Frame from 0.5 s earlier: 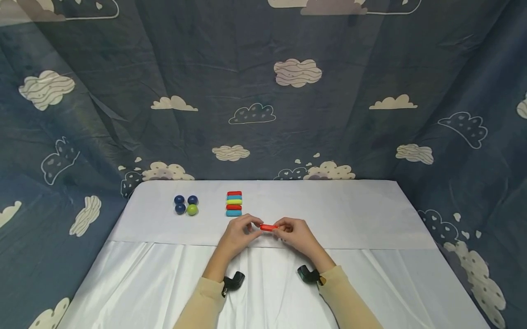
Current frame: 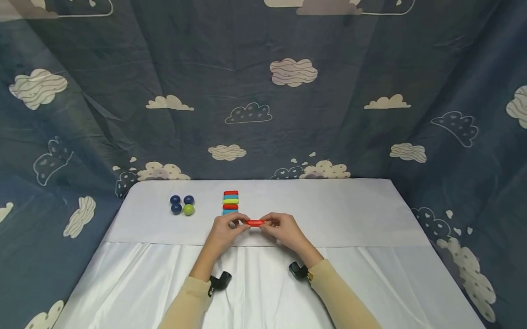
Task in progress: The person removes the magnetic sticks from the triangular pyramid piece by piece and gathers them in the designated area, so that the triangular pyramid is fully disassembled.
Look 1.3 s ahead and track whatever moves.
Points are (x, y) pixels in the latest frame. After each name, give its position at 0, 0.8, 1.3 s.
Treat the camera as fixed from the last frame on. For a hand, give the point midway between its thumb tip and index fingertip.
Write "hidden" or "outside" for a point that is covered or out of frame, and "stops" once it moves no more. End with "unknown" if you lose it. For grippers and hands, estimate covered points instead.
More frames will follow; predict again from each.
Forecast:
red magnetic stick: (256, 223) (232, 217) (231, 217)
left hand: (258, 223) (235, 216) (233, 215)
right hand: (267, 223) (246, 217) (245, 218)

